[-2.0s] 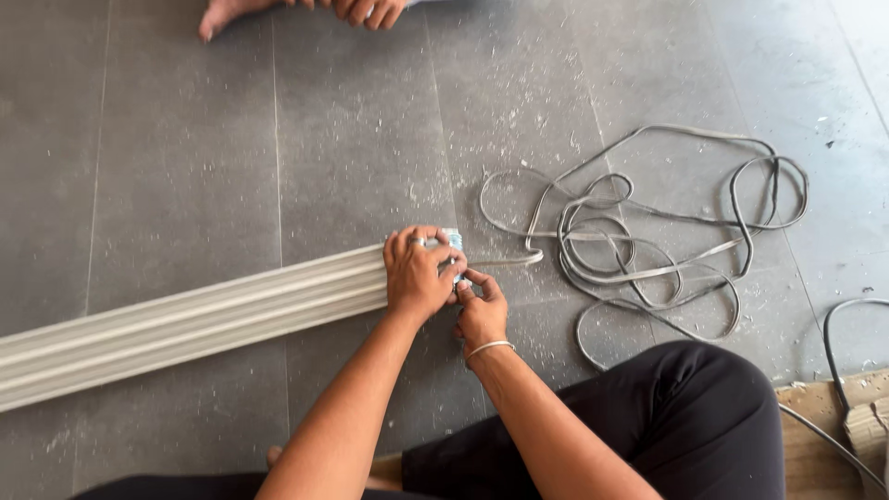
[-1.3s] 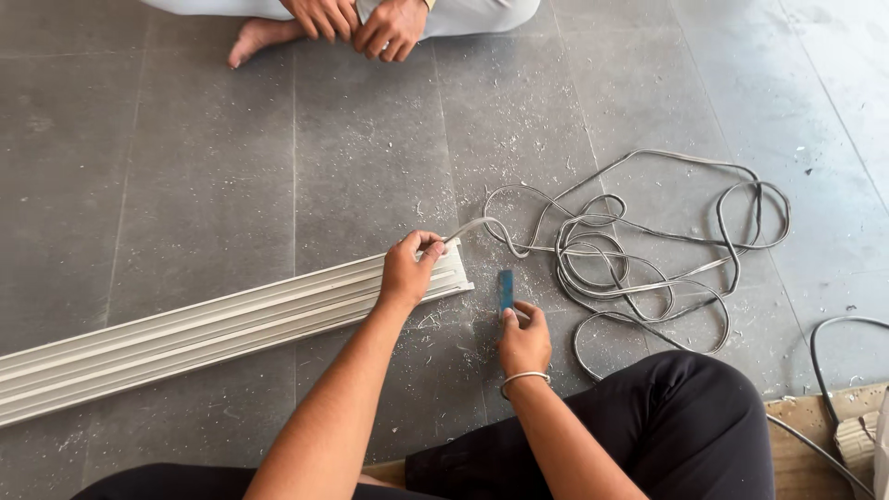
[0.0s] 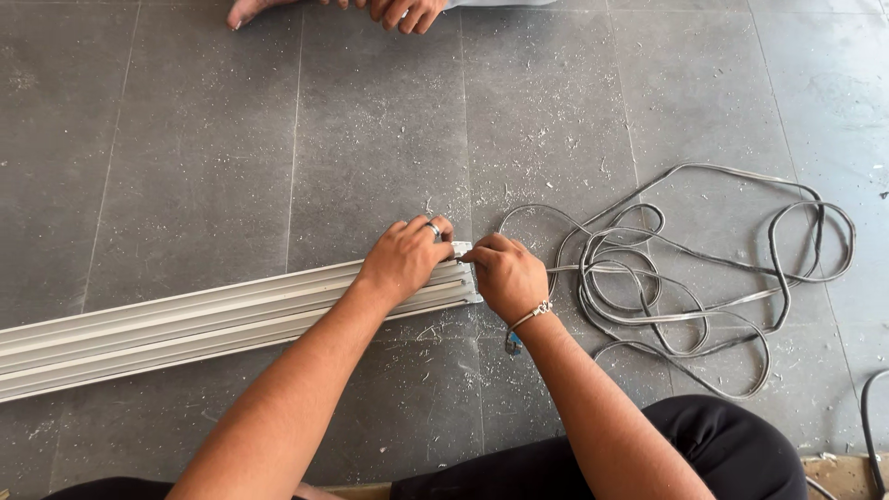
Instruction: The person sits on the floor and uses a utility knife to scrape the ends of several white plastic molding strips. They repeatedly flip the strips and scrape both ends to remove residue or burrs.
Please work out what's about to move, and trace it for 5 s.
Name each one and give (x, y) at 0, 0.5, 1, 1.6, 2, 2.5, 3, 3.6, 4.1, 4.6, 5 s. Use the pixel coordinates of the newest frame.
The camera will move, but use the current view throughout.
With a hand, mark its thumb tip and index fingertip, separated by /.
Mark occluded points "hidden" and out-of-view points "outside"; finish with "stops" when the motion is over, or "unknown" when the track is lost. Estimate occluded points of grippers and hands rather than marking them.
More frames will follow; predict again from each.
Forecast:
white grooved molding strip: (222, 322) (222, 322) (222, 322) (222, 322) (222, 322) (200, 307) (334, 268) (413, 262) (423, 257) (422, 263) (416, 262)
long grey weather strip cord: (674, 271) (674, 272) (678, 269) (663, 270) (737, 280) (703, 315) (702, 296) (701, 292) (671, 318) (633, 328) (631, 331)
left hand: (435, 249)/(443, 257) (432, 247)/(441, 255) (388, 263)/(389, 267) (150, 310)/(160, 303) (162, 305)/(163, 294) (162, 300)/(148, 285) (159, 292)/(114, 269) (67, 304)/(26, 304) (144, 325)/(147, 310) (139, 316)/(130, 313) (133, 324)/(99, 315)
right hand: (477, 257)/(467, 259) (454, 273)/(461, 260) (458, 266)/(461, 259) (495, 264)/(498, 252) (790, 209)/(818, 181) (330, 291)/(327, 274) (482, 244)/(473, 236) (558, 236)/(562, 229) (411, 274)/(409, 257) (328, 293)/(339, 282) (329, 294)/(340, 282)

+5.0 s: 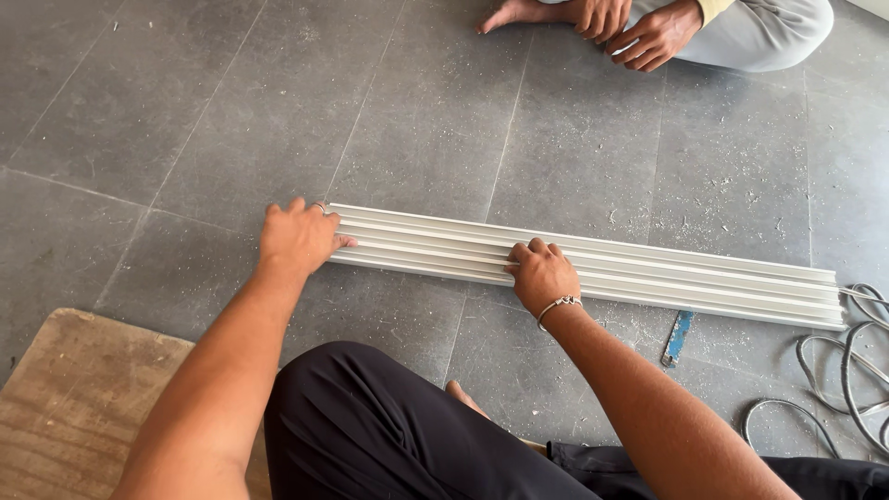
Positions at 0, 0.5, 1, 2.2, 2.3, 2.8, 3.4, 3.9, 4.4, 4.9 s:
white grooved molding strip: (569, 267) (579, 268) (576, 268) (533, 250) (474, 247) (291, 241) (358, 284) stops
small blue blade: (676, 337) (676, 337) (676, 337) (676, 337) (676, 337) (676, 337) (676, 337) (676, 337) (676, 337) (694, 333)
long grey weather strip cord: (840, 372) (834, 370) (833, 371) outside outside (796, 375) (747, 353) (746, 345) (748, 344) (885, 403)
left hand: (353, 245)/(324, 230) (327, 256)/(351, 238) (327, 245)/(347, 239) (471, 268)/(461, 248) (467, 281)/(458, 248) (462, 317)/(463, 244) (488, 314)/(485, 241) (488, 314)/(486, 243) (488, 315)/(484, 242) (509, 325)/(502, 250)
right hand: (507, 269)/(515, 263) (506, 267)/(515, 262) (507, 268)/(515, 261) (657, 264)/(647, 260) (595, 267)/(588, 260) (569, 281)/(568, 267) (554, 280)/(555, 278) (579, 282)/(578, 280) (582, 285)/(583, 282) (679, 324)/(697, 325)

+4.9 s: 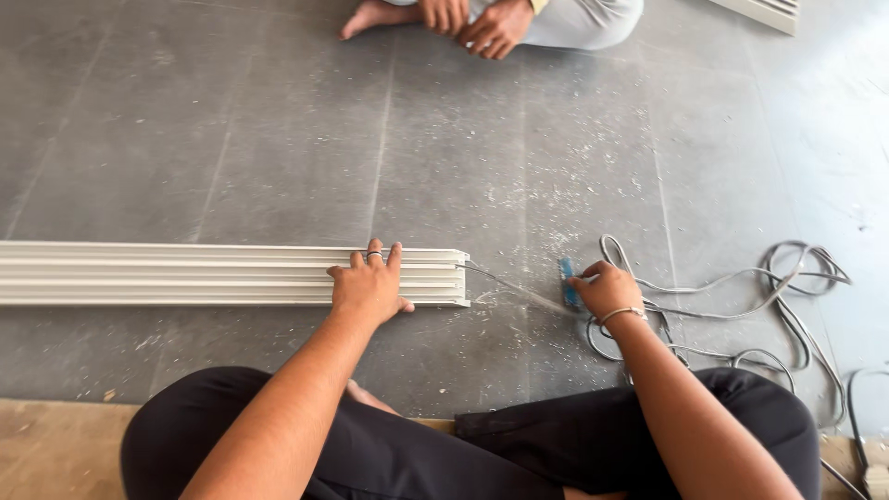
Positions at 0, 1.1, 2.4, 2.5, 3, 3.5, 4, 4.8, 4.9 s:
small blue blade: (568, 283) (535, 269) (505, 259) (506, 250) (502, 259) (500, 256) (497, 264) (494, 246) (497, 257)
left hand: (412, 312)/(394, 242) (458, 306)/(429, 245) (504, 263)/(501, 259) stops
right hand: (567, 280)/(584, 278) (531, 280)/(527, 272) (502, 280)/(501, 270) (503, 272)/(503, 263) (496, 278)/(497, 272) (496, 281)/(498, 277) (497, 284)/(498, 278) (498, 271)/(502, 269) (496, 273)/(501, 270)

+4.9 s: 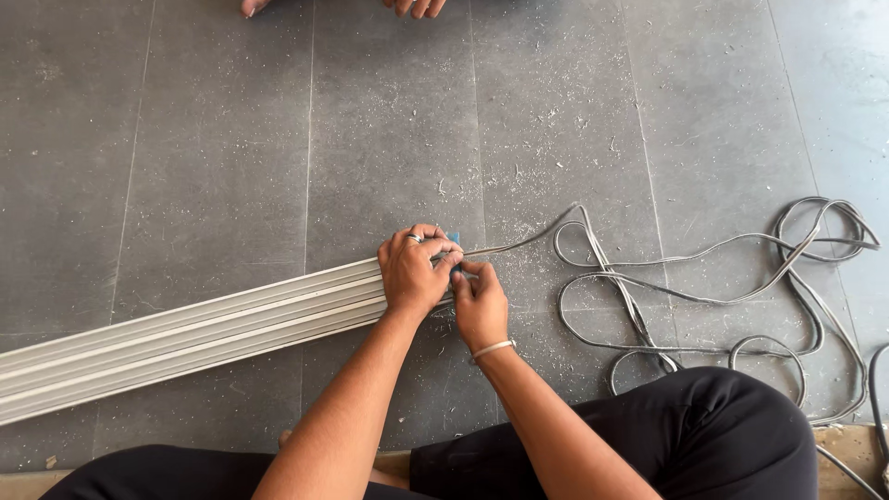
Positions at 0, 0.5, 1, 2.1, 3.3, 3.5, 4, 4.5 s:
small blue blade: (456, 256) (455, 250) (454, 246) (455, 254) (514, 240) stops
long grey weather strip cord: (711, 287) (715, 288) (718, 288) (715, 287) (714, 309) (714, 309) (698, 330) (696, 313)
left hand: (458, 256)/(454, 254) (459, 259)/(455, 257) (459, 261)/(455, 257) (459, 260)/(455, 258) (435, 248)/(434, 240) (428, 286)/(424, 274) (355, 297)/(359, 290) (253, 272)/(233, 269)
right hand: (459, 271)/(465, 266) (459, 277)/(466, 270) (459, 278)/(467, 273) (456, 277)/(462, 271) (495, 265)/(518, 235) (453, 286)/(459, 253) (425, 301)/(424, 283) (554, 213)/(538, 205)

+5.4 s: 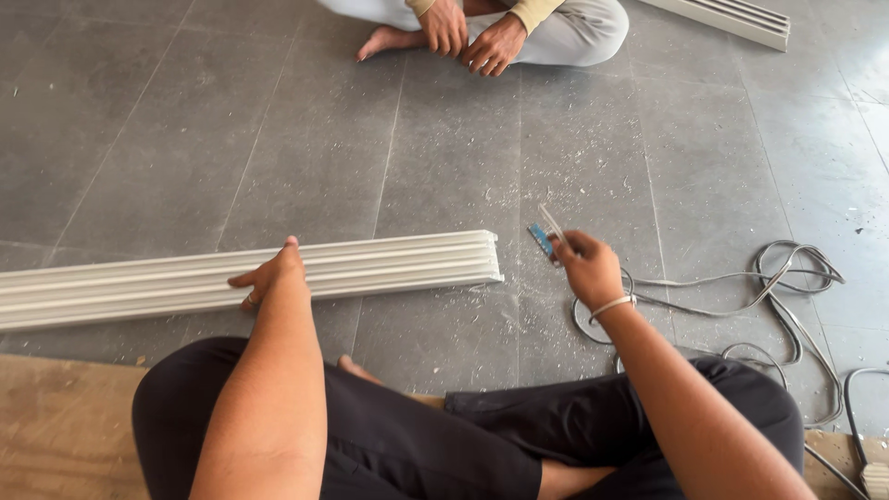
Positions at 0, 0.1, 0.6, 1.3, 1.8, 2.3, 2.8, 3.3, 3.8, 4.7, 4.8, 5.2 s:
white grooved molding strip: (243, 279) (245, 279) (261, 282) (218, 121) (518, 94) (404, 242) (305, 255) (354, 268) (324, 266) stops
long grey weather strip cord: (708, 308) (710, 304) (713, 306) (721, 306) (709, 306) (720, 307) (709, 305) (708, 297) (707, 306) (710, 297) (709, 290) (736, 300)
left hand: (292, 244)/(225, 284) (293, 239)/(228, 285) (287, 250)/(220, 287) (266, 161)/(113, 90) (400, 210)/(386, 88) (335, 276)/(377, 209) (368, 295)/(374, 226) (438, 288)/(430, 237) (473, 295)/(472, 287) (372, 225)/(372, 220) (401, 232)/(399, 224) (472, 267)/(467, 261)
right hand: (559, 242)/(552, 241) (566, 251)/(561, 248) (568, 249)/(562, 248) (595, 249)/(588, 247) (786, 230)/(742, 212) (684, 239)/(672, 226) (533, 266)/(535, 261) (530, 271)/(524, 276) (493, 296)/(492, 292) (800, 200)/(801, 200) (734, 214)/(737, 209) (516, 288)/(517, 276)

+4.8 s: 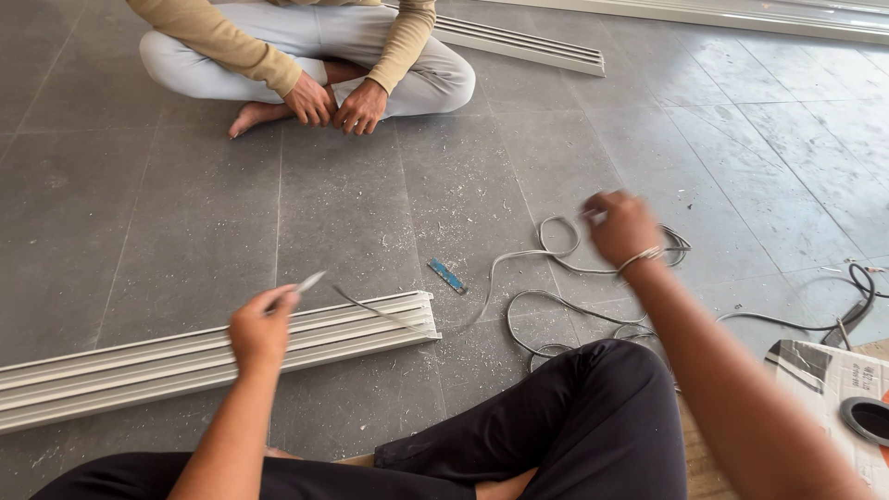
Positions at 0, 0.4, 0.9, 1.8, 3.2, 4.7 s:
long grey weather strip cord: (583, 285) (601, 289) (607, 287) (592, 296) (594, 280) (618, 300)
left hand: (299, 298)/(296, 291) (374, 316)/(369, 311) (419, 323)/(414, 319) (408, 336)/(419, 341) (294, 351)/(295, 352) (306, 325)/(290, 314)
right hand: (582, 218)/(584, 213) (420, 325)/(421, 312) (471, 311)/(464, 283) (441, 345)/(437, 339) (442, 328)/(435, 326) (410, 325)/(410, 315)

